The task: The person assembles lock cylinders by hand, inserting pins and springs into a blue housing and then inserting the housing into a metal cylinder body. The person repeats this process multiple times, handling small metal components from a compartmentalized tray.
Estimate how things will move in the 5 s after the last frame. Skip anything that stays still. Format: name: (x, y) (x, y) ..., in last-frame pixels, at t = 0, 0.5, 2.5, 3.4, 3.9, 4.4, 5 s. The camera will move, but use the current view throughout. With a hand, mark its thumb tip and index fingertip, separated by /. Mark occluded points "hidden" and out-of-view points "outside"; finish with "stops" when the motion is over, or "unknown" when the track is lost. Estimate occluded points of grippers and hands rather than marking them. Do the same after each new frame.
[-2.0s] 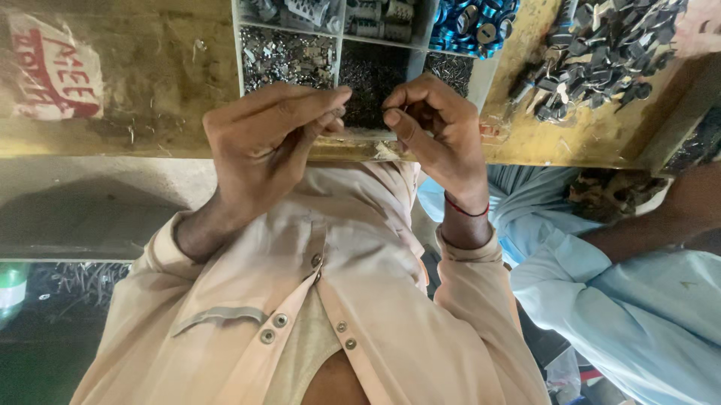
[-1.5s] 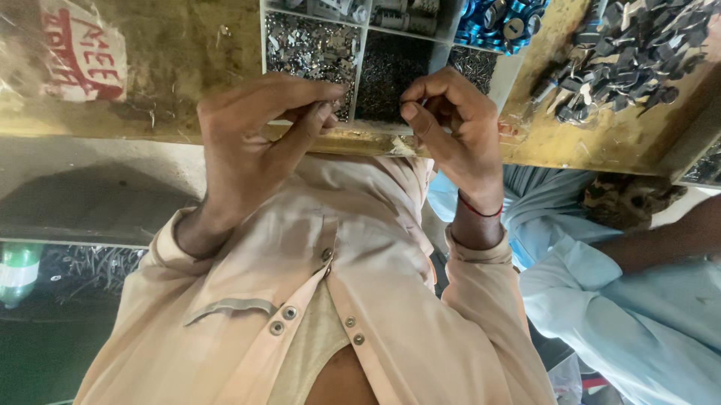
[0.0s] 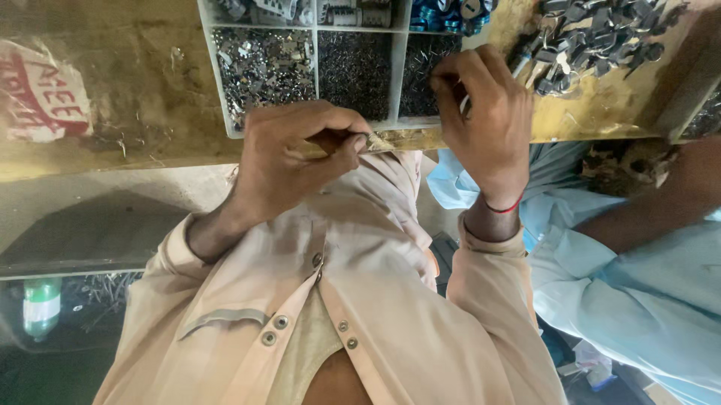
blue lock cap: hidden hidden hidden hidden hidden (408, 132) (374, 146)
left hand: (358, 141)/(362, 127) (360, 132)/(362, 120) (342, 139)/(345, 133) (352, 121)/(342, 119) (370, 134)/(366, 125) (365, 144)/(368, 136) (379, 144)/(379, 119)

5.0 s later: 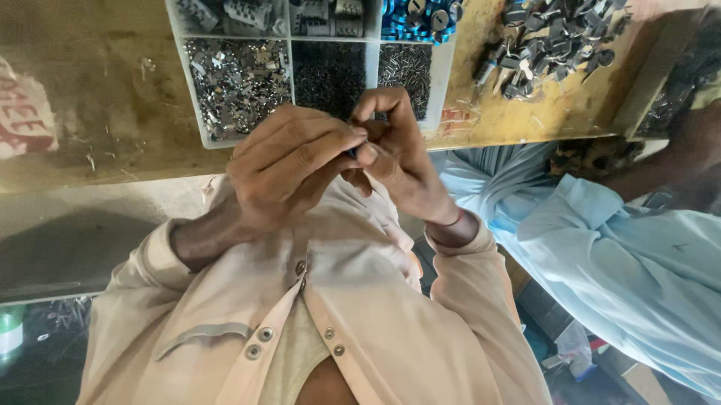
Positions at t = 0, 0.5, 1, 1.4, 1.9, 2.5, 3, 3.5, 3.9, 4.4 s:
grey metal lock cylinder: hidden hidden hidden hidden (419, 116) (499, 68) stops
blue lock cap: (351, 152) (340, 130) (356, 141) (348, 149) (441, 121) (499, 58) stops
black-headed key: hidden hidden (519, 141) (419, 160) (441, 151) hidden hidden hidden hidden hidden
small metal shutter plate: hidden hidden hidden hidden hidden hidden (272, 127) (354, 106) (360, 118) (337, 117)
left hand: (356, 150)/(355, 126) (335, 137)/(338, 118) (352, 156)/(359, 138) (346, 165)/(351, 142) (349, 174)/(338, 110) (267, 130)/(256, 123) (264, 124)/(263, 118) (339, 112)/(345, 94) (348, 118)/(355, 100) (333, 124)/(333, 114)
right hand: (374, 136)/(375, 115) (510, 78)/(552, 64) (496, 141)/(494, 122) (399, 152)/(404, 138) (467, 119)/(473, 65) (413, 120)/(416, 96) (330, 115)/(340, 106) (366, 106)/(365, 99) (365, 115)/(370, 104) (370, 110)/(377, 92)

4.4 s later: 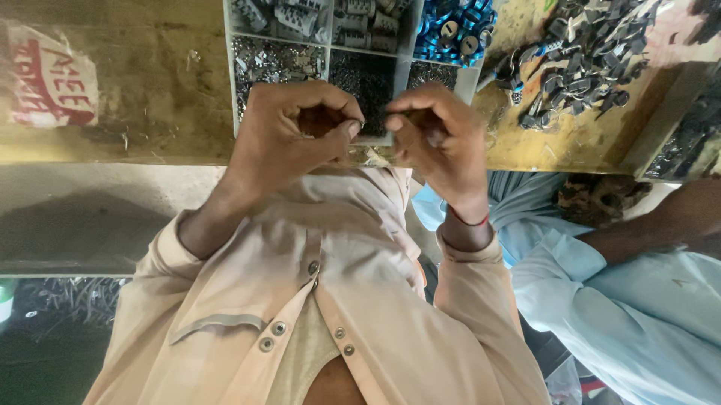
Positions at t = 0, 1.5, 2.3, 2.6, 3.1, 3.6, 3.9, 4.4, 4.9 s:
small metal shutter plate: (360, 124) (392, 126) (363, 140) (365, 129) hidden hidden hidden hidden hidden
grey metal lock cylinder: hidden hidden hidden (382, 93) (380, 114) (378, 122) (380, 120) (387, 141) (382, 147)
left hand: (356, 129)/(357, 120) (381, 130)/(384, 121) (352, 136)/(357, 138) (354, 124)/(360, 122) (361, 115)/(349, 118) (366, 126)/(354, 128) (375, 137)/(365, 129) (379, 151)/(383, 137) (374, 157)/(377, 142)
right hand: (392, 121)/(401, 105) (400, 133)/(406, 126) outside (396, 84)/(405, 56) (390, 108)/(383, 94) (390, 134)/(384, 119) (387, 137)/(388, 120) (446, 23)/(460, 21) (466, 36)/(468, 28)

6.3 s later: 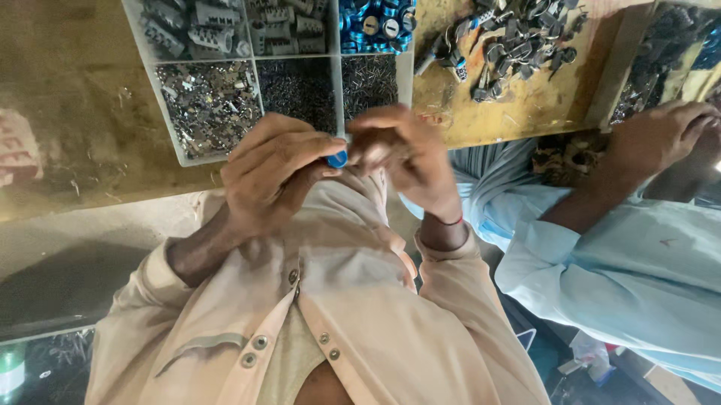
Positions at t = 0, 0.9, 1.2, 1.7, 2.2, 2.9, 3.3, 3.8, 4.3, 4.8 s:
blue lock cap: (337, 159) (331, 137) (346, 142) (335, 154) hidden hidden hidden hidden hidden hidden
black-headed key: hidden (526, 59) (394, 131) hidden hidden hidden hidden hidden hidden hidden
small metal shutter plate: hidden hidden hidden hidden hidden hidden (285, 132) (303, 111) (277, 119) (312, 121)
left hand: (335, 160)/(331, 136) (329, 146)/(330, 116) (337, 152)/(341, 121) (332, 168)/(330, 113) (257, 135)/(257, 106) (237, 143)/(230, 122) (276, 137)/(277, 122) (291, 122)/(291, 105) (267, 120)/(263, 109) (300, 126)/(301, 109)
right hand: (384, 134)/(379, 109) (533, 59)/(528, 53) (401, 130)/(406, 114) (368, 164)/(314, 118) outside (300, 122)/(307, 110) (304, 125)/(305, 110) (321, 103)/(317, 117) (311, 110)/(312, 99) (332, 108)/(334, 113)

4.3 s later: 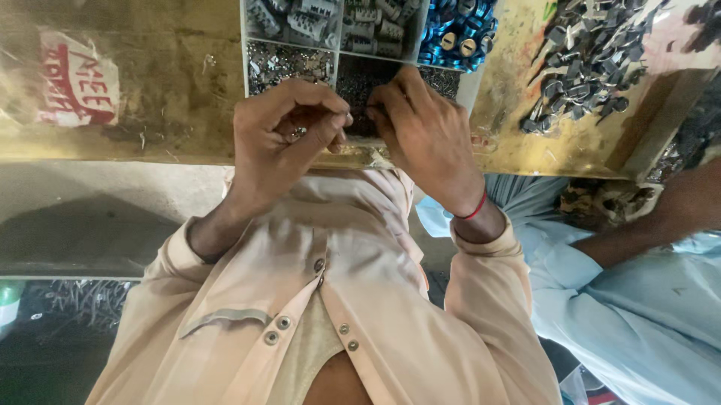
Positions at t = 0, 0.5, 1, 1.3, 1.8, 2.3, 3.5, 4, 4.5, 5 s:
small metal shutter plate: (348, 116) (379, 124) (381, 130) (379, 136) (371, 127) (369, 131) (373, 129) (373, 134) (381, 133) (377, 148)
left hand: (338, 116)/(338, 105) (366, 126)/(372, 111) (370, 133)/(376, 114) (366, 137)/(376, 121) (360, 129)/(364, 108) (361, 136)/(361, 121) (365, 131)/(366, 123) (367, 137)/(369, 128) (372, 133)/(378, 131) (373, 146)/(378, 140)
right hand: (375, 114)/(379, 104) (397, 115)/(396, 120) (387, 127)/(392, 123) (384, 127)/(392, 126) (377, 125)/(391, 114) (376, 127)/(385, 109) (422, 120)/(430, 112) (440, 110)/(444, 104) (391, 142)/(401, 136) (383, 145)/(385, 137)

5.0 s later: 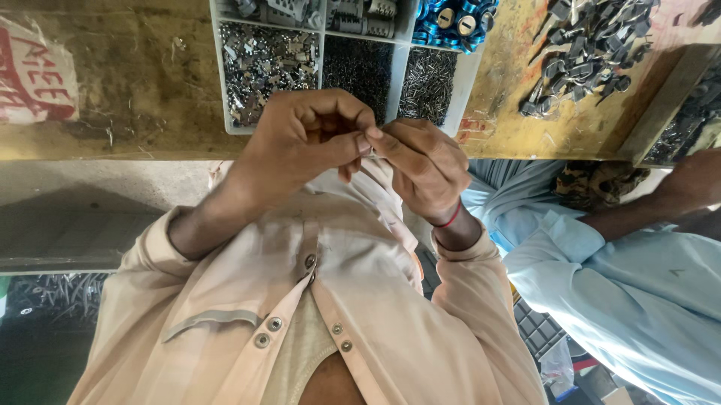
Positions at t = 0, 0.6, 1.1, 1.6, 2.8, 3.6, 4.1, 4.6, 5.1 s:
small metal shutter plate: (370, 141) (363, 136) (356, 127) (351, 118) hidden hidden hidden hidden hidden
grey metal lock cylinder: hidden hidden hidden outside (375, 114) (383, 133) (389, 125) (388, 118) (390, 127)
blue lock cap: hidden hidden hidden hidden hidden hidden hidden (449, 93) (412, 142)
left hand: (365, 139)/(370, 132) (357, 141)/(360, 132) (349, 132)/(350, 130) (347, 126)/(343, 120) (367, 139)/(363, 115) (377, 141)/(379, 120) (377, 138)/(382, 122) (379, 142)/(382, 130) (378, 155)/(374, 142)
right hand: (376, 137)/(378, 130) (368, 144)/(374, 130) (408, 76)/(403, 75) (389, 33)/(403, 22) (378, 128)/(384, 109) (379, 141)/(396, 121) (409, 119)/(418, 101) (456, 92)/(449, 78) (421, 139)/(405, 138)

